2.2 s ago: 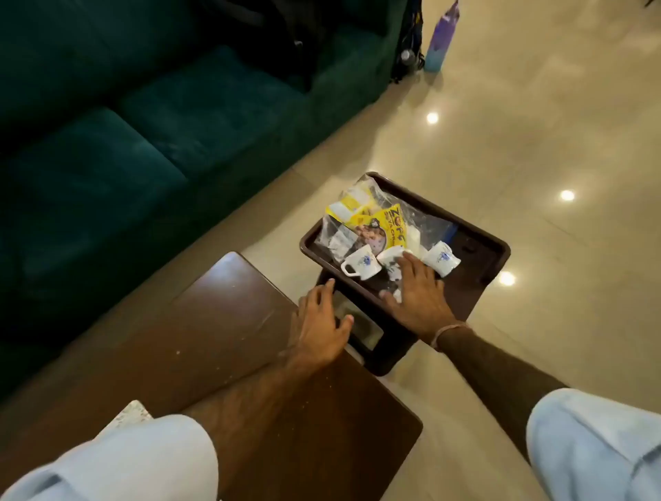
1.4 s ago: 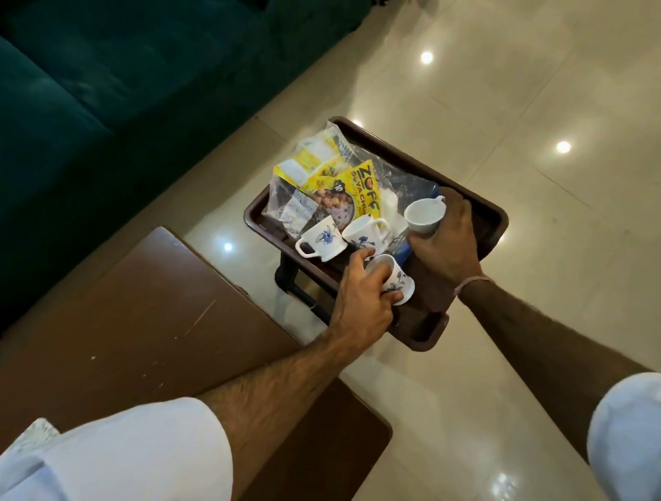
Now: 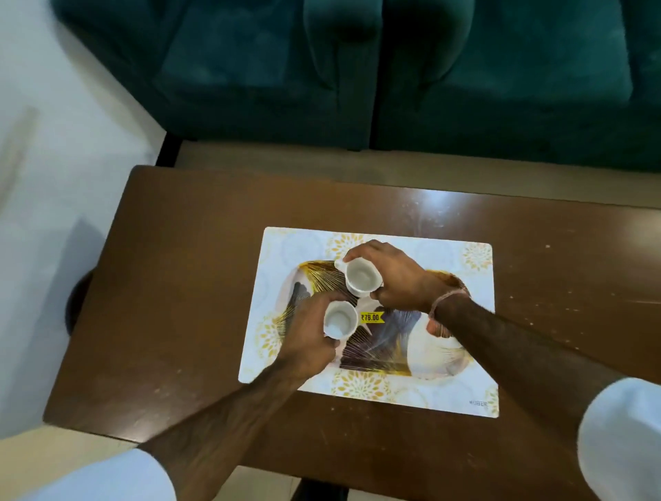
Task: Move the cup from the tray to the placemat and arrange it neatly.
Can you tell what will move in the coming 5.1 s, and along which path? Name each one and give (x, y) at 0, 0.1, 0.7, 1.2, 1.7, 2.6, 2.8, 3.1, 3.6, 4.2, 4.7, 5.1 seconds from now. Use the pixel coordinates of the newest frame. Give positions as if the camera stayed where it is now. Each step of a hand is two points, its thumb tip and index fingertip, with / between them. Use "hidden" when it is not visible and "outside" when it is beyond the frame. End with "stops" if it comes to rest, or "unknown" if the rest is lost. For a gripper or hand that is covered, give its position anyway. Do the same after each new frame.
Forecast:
white cup with blue flower print: (340, 321) (344, 328) (365, 327) (359, 327) stops
white cup with blue flower print: hidden hidden hidden hidden hidden outside outside outside (575, 319) (417, 339) (415, 337) (405, 330)
white cup with blue flower print: hidden hidden hidden hidden hidden outside outside outside (623, 297) (414, 303) (406, 295) (400, 292)
left hand: (343, 344)/(346, 299) (343, 349)/(348, 305) (364, 350)/(344, 299) (445, 234)/(434, 189) outside outside outside outside (581, 330)/(543, 294) (442, 335)/(389, 328) (445, 335)/(388, 330) (439, 327)/(390, 331)
right hand: (371, 295)/(348, 259) (361, 303)/(339, 270) (373, 318)/(351, 262) (457, 235)/(467, 196) outside outside outside outside (604, 298)/(629, 278) (407, 284)/(427, 276) (422, 309)/(395, 274) (420, 317)/(383, 265)

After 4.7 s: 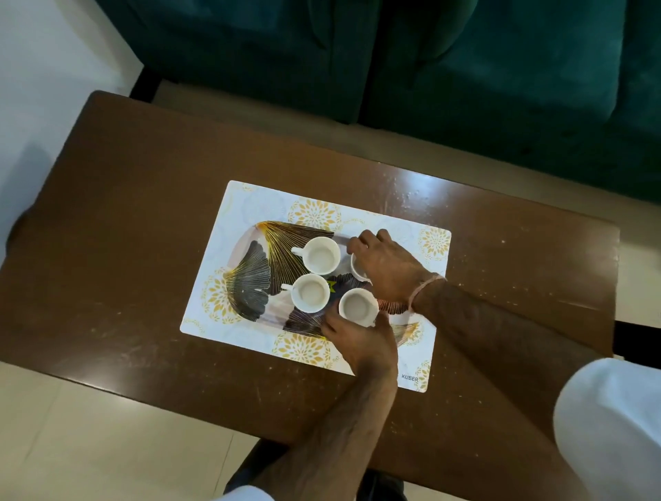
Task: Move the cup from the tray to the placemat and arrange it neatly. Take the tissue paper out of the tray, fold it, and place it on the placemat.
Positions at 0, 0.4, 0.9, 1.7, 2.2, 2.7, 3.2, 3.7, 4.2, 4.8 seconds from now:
white cup with blue flower print: (358, 308) (351, 299) (349, 298) (369, 348) hidden hidden hidden hidden hidden hidden
white cup with blue flower print: (358, 267) (353, 262) (355, 260) (383, 280) hidden hidden hidden hidden hidden hidden
left hand: (388, 309)/(335, 299) (384, 301)/(337, 300) (350, 307)/(310, 314) outside unknown
right hand: (372, 283)/(352, 246) (369, 290)/(341, 234) (368, 285)/(355, 225) outside unknown

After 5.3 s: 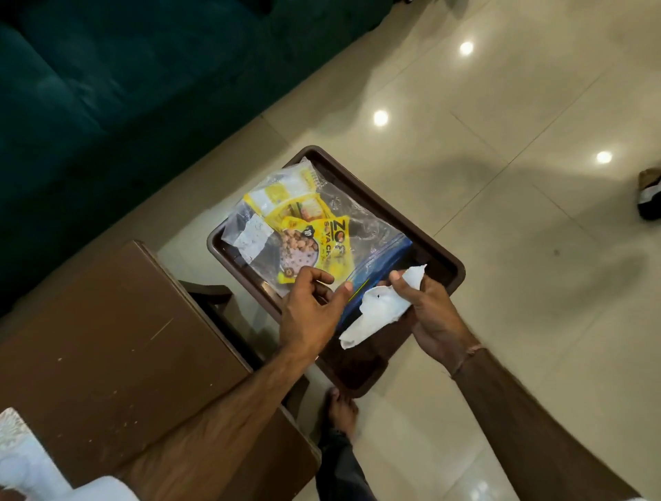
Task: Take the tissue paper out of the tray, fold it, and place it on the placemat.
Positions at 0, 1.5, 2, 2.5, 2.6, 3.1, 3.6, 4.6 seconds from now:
white tissue paper: (380, 307) (284, 329) (261, 316) (244, 310) (238, 311) (66, 380) hidden hidden
white tissue paper: hidden (328, 286) (335, 289) (342, 292) (367, 305) (217, 363) hidden hidden
clear zip bag with blue seal: (313, 240) (291, 265) (277, 259) (252, 269) outside stops
left hand: (349, 280)/(334, 284) (285, 331)/(287, 325) (262, 318)/(263, 312) (242, 310)/(247, 303) (238, 308)/(249, 299) (107, 431)/(137, 356) unknown
right hand: (391, 275)/(390, 278) (362, 268)/(367, 268) (334, 280)/(334, 272) (346, 283)/(343, 264) (371, 295)/(374, 280) (246, 339)/(243, 322) unknown

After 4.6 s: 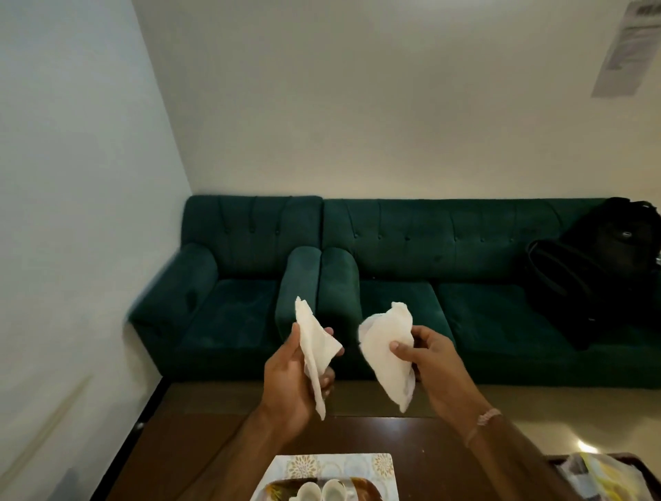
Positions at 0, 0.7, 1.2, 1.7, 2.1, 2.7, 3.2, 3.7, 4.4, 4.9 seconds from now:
white tissue paper: (315, 348) (307, 326) (334, 360) (303, 347) (337, 337) (370, 426) (388, 456) (396, 475) outside outside
white tissue paper: (389, 351) (325, 325) (348, 314) (337, 341) (355, 343) (375, 424) (391, 455) (398, 474) outside outside
left hand: (306, 327)/(337, 335) (323, 334)/(348, 333) (319, 347)/(340, 342) (316, 346)/(347, 344) (323, 358)/(324, 354) (373, 412)/(370, 403) (383, 476)/(367, 445) (391, 490)/(388, 486) outside outside
right hand: (390, 349)/(395, 331) (320, 348)/(329, 327) (360, 331)/(364, 321) (332, 370)/(329, 348) (364, 369)/(367, 348) (365, 394)/(378, 382) (390, 471)/(387, 439) outside/(393, 478) outside outside

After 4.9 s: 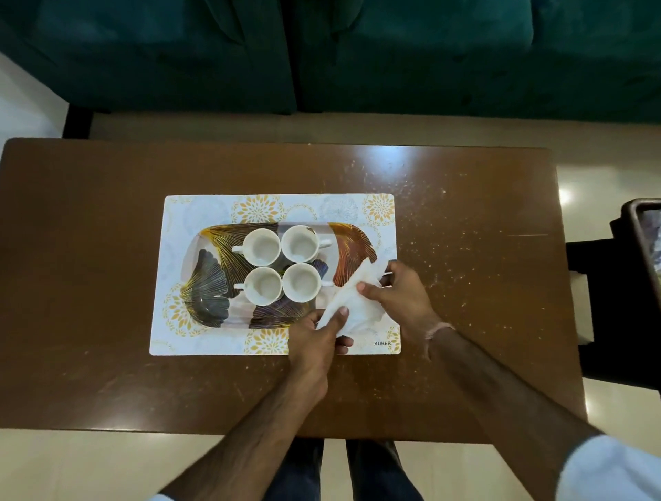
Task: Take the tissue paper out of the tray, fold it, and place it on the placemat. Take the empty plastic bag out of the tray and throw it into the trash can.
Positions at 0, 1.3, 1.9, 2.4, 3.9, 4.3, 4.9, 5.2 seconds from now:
white tissue paper: (354, 300) (324, 309) hidden hidden hidden hidden hidden hidden
white tissue paper: (357, 297) (327, 308) hidden hidden hidden hidden hidden hidden
clear zip bag with blue seal: (653, 238) (653, 238) (653, 238) (653, 238) outside (638, 274) (649, 261) (638, 221)
left hand: (345, 308)/(338, 310) (223, 263)/(209, 255) unknown
right hand: (358, 285)/(369, 275) (312, 225)/(332, 182) unknown

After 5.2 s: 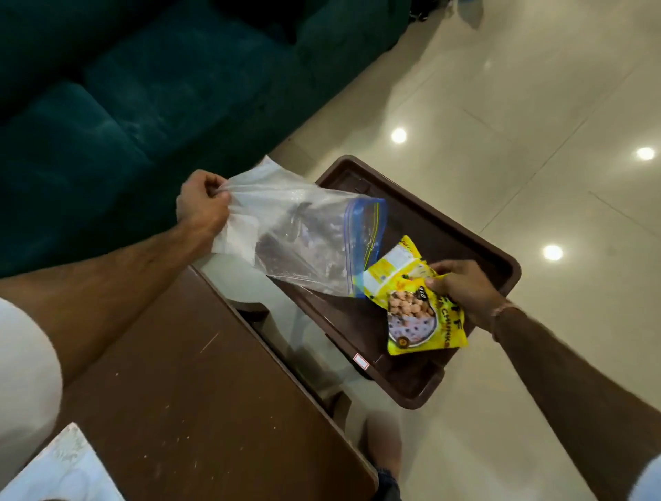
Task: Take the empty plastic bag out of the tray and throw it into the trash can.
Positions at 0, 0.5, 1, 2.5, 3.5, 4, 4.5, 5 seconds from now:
clear zip bag with blue seal: (299, 232) (229, 174) hidden hidden hidden hidden hidden outside
yellow snack packets: (415, 302) (381, 336) (381, 336) hidden hidden hidden hidden hidden
left hand: (224, 191)/(223, 181) (116, 129)/(122, 94) unknown
right hand: (423, 286)/(420, 278) (257, 160)/(281, 81) unknown

